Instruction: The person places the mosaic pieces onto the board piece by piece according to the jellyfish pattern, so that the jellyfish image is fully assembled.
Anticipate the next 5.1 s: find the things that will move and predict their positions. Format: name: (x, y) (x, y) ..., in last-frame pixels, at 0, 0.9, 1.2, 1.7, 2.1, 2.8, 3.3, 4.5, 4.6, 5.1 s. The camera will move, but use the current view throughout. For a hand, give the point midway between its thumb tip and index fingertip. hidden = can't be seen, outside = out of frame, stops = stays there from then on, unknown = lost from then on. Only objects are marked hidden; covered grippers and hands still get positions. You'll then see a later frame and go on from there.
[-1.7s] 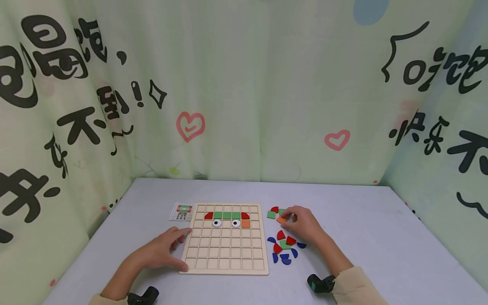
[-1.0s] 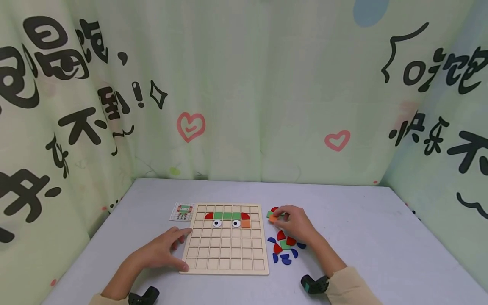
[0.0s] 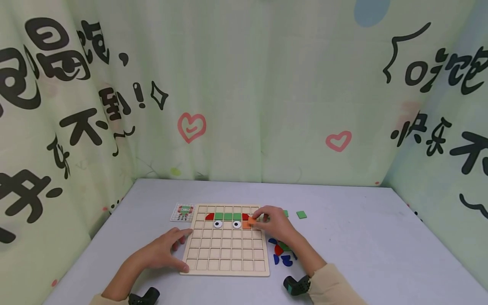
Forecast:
orange square tile: (252, 221) (238, 222) (236, 223) (227, 224) (220, 225) (213, 225) (208, 224) stops
right hand: (258, 220) (244, 221) (242, 222) (234, 222) (229, 225) (222, 224) (217, 223) (249, 220) (253, 221) (276, 225)

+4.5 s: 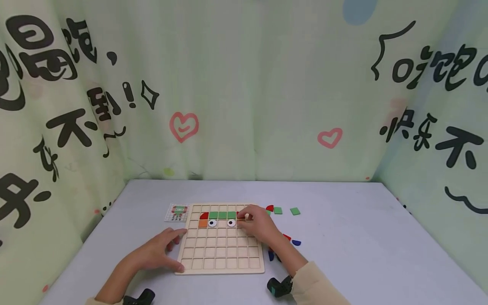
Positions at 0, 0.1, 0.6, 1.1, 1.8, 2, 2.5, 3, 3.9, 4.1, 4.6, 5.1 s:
red quarter-circle tile: hidden hidden hidden (275, 233) (267, 230) (262, 228) (249, 226) (237, 227) (221, 230) (217, 231) (210, 232) (205, 232)
right hand: (244, 218) (248, 219) (270, 223) (279, 232) (273, 228) (268, 227) (256, 225) (244, 226) (229, 228) (225, 228) (218, 230) (213, 230)

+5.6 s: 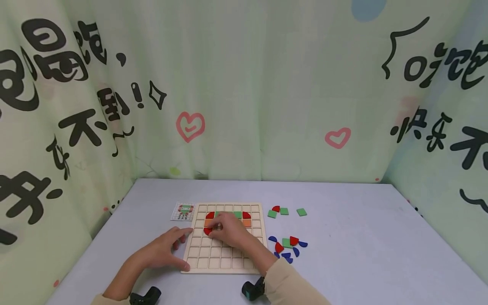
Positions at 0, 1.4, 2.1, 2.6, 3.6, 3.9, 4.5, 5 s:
green square tile: (287, 243) (287, 243) (287, 243) (286, 243) (271, 233) (261, 234) (240, 232) (227, 232)
right hand: (215, 229) (261, 225) (287, 234) (290, 241) (276, 232) (266, 232) (245, 230) (235, 232)

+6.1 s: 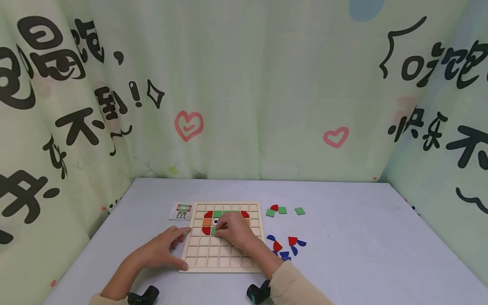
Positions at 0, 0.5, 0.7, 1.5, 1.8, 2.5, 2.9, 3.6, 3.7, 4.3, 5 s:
green square tile: (271, 213) (271, 213) (271, 213) (270, 213) (270, 214) (271, 216) (267, 216) (254, 220) (251, 221) (235, 229) (226, 231)
right hand: (222, 231) (233, 223) (243, 220) (271, 212) (275, 212) (276, 214) (273, 214) (261, 219) (259, 220) (244, 227) (234, 229)

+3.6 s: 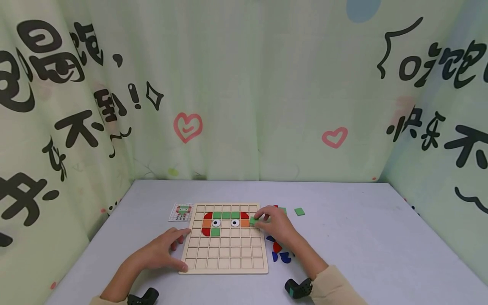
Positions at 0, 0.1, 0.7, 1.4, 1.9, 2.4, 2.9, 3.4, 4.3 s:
green square tile: (253, 221) (251, 222) (235, 230) (225, 232) stops
right hand: (260, 219) (258, 221) (244, 228) (234, 230) (236, 228) (253, 224) (274, 219) (286, 216) (290, 211)

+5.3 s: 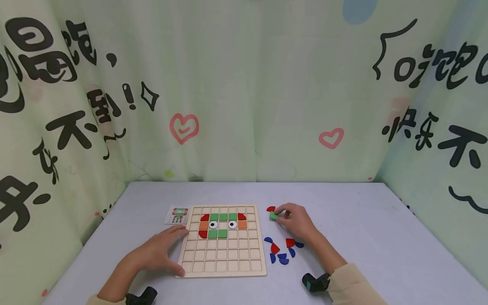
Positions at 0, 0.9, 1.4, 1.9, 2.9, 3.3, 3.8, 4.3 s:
green square tile: (274, 216) (249, 228) (239, 232) (234, 234) stops
right hand: (281, 215) (257, 226) (248, 230) (243, 232) (257, 224) (274, 220) (289, 216) (299, 213)

